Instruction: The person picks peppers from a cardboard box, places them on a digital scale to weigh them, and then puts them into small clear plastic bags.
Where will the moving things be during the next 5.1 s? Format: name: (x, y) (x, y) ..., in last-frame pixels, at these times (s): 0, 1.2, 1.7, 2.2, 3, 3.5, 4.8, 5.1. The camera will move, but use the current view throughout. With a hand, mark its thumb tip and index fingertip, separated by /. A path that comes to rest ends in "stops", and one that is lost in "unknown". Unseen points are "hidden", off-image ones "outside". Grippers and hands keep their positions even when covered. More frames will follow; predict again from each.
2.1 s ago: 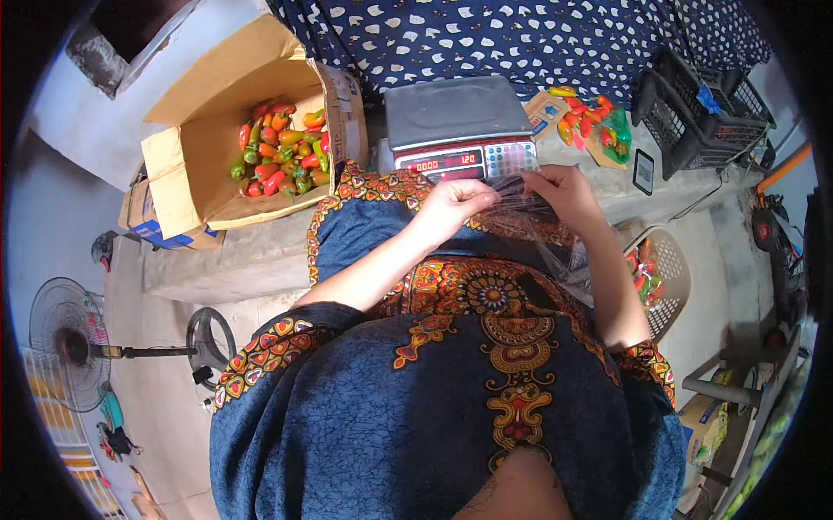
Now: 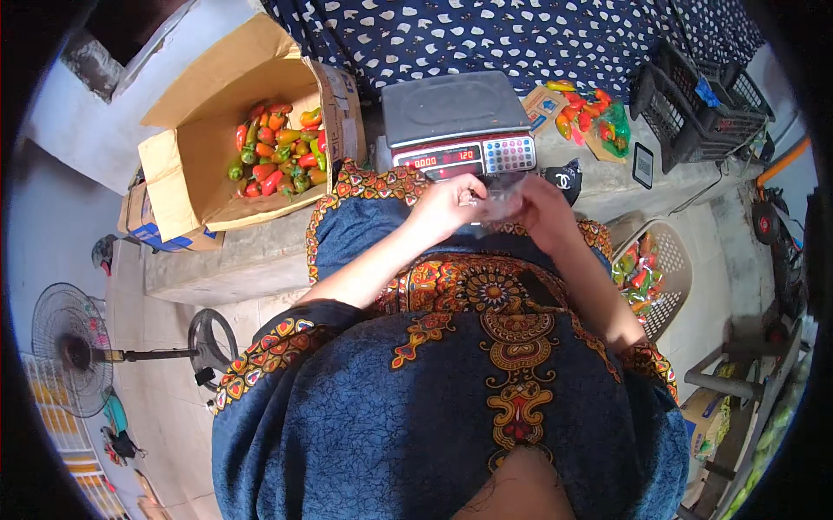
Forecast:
small clear plastic bag: (500, 205) (498, 195) (501, 200) (502, 204) (514, 197) (522, 208) (530, 201) (532, 203)
left hand: (474, 200)/(478, 198) (474, 196)/(471, 192) (476, 197)/(474, 188) (474, 197)/(484, 189) (379, 170)/(389, 150) (279, 173)/(268, 171) (321, 116)/(316, 111) (266, 123)/(260, 118)
right hand: (517, 187)/(518, 193) (521, 179)/(511, 185) (527, 181)/(521, 183) (516, 187)/(515, 182) (525, 210)/(518, 204) (525, 217)/(521, 224) (535, 219)/(530, 221) (535, 221)/(531, 223)

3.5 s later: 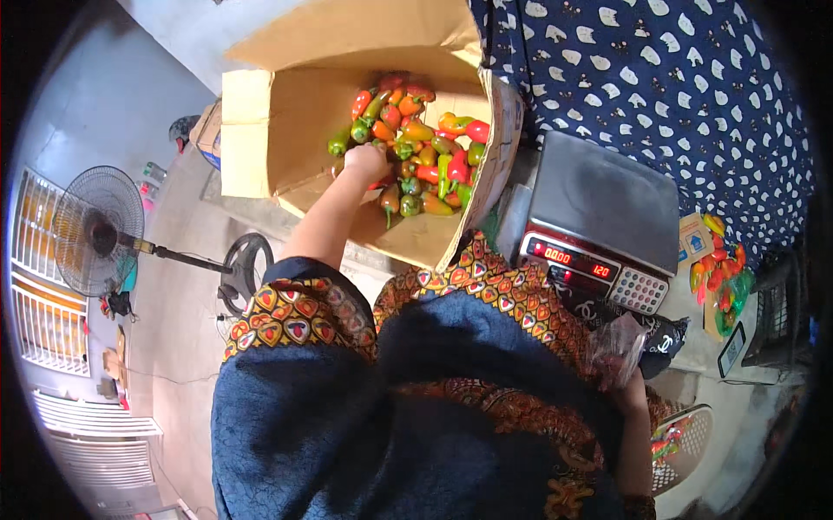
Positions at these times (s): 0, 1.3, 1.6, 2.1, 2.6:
long olive-green pepper: (375, 105) (375, 105) (366, 104) (349, 102) (331, 101)
left hand: (390, 164)/(379, 155) (466, 125)/(462, 115) (398, 99)/(394, 89) (392, 115)/(379, 95) (321, 77)/(334, 83)

